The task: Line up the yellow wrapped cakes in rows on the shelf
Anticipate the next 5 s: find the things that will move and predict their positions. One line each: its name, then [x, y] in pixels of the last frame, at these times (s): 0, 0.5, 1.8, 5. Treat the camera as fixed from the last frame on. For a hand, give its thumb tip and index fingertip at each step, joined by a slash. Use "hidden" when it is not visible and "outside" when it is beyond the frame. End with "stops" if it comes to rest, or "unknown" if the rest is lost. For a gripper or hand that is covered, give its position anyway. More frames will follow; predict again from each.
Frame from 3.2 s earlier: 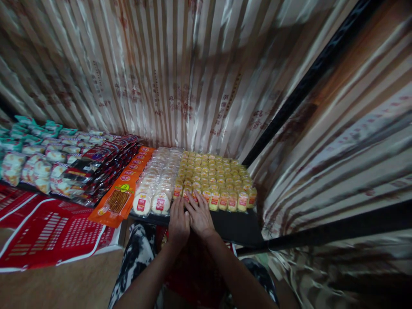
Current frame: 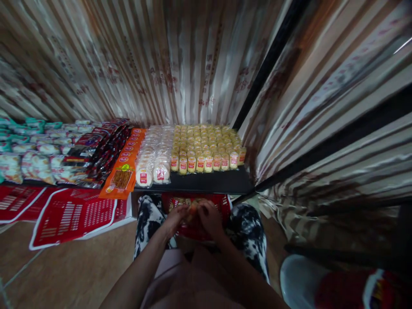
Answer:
yellow wrapped cake: [192, 211] [196, 198] [175, 167] [174, 168]
left hand: [191, 212]/[191, 206] [195, 208]/[193, 198] [178, 183]/[179, 176] unknown
right hand: [200, 206]/[197, 208] [198, 206]/[203, 191] [181, 177]/[178, 170] unknown

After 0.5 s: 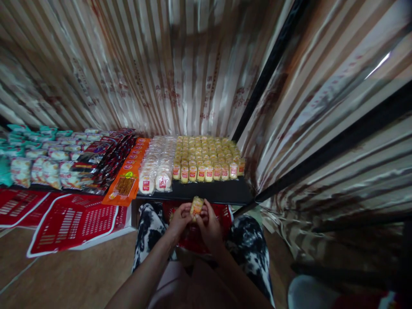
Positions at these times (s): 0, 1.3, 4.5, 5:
yellow wrapped cake: [196, 207] [176, 175] stops
left hand: [195, 216]/[194, 206] [179, 191]/[180, 184] unknown
right hand: [199, 214]/[204, 200] [183, 185]/[179, 178] unknown

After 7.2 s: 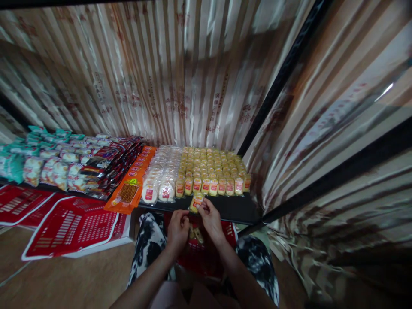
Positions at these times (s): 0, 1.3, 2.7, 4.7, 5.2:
yellow wrapped cake: [197, 203] [189, 189] stops
left hand: [186, 219]/[188, 213] [184, 208]/[188, 194] [182, 206]/[183, 191] unknown
right hand: [197, 205]/[198, 200] [192, 192]/[194, 191] [190, 194]/[188, 191] unknown

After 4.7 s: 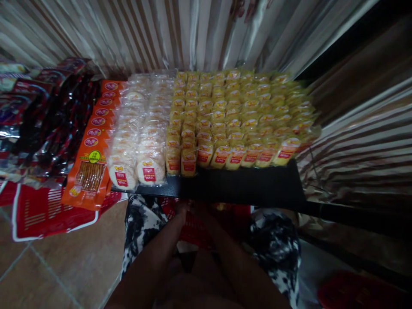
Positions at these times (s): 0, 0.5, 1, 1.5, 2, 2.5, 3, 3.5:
yellow wrapped cake: hidden hidden [184, 209] [193, 211] [208, 184] [204, 160] [202, 161] [202, 157]

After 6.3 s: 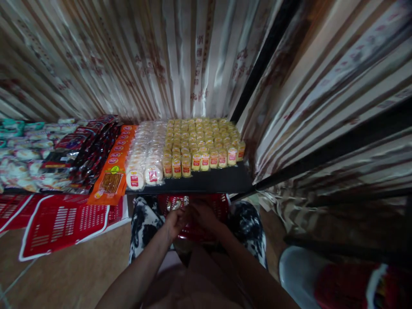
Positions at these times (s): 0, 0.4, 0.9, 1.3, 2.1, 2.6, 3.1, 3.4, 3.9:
yellow wrapped cake: hidden [192, 209] [190, 204] [190, 203] [197, 169] [197, 167] stops
left hand: [185, 216]/[183, 209] [193, 219]/[189, 208] [189, 212]/[187, 211] [187, 205]/[188, 197] [188, 190]/[194, 176] [187, 186]/[193, 173] stops
right hand: [193, 211]/[187, 209] [195, 205]/[191, 204] [197, 197]/[193, 200] [198, 203]/[196, 191] [201, 171]/[202, 165] [200, 169]/[203, 161] [202, 172]/[200, 169] stops

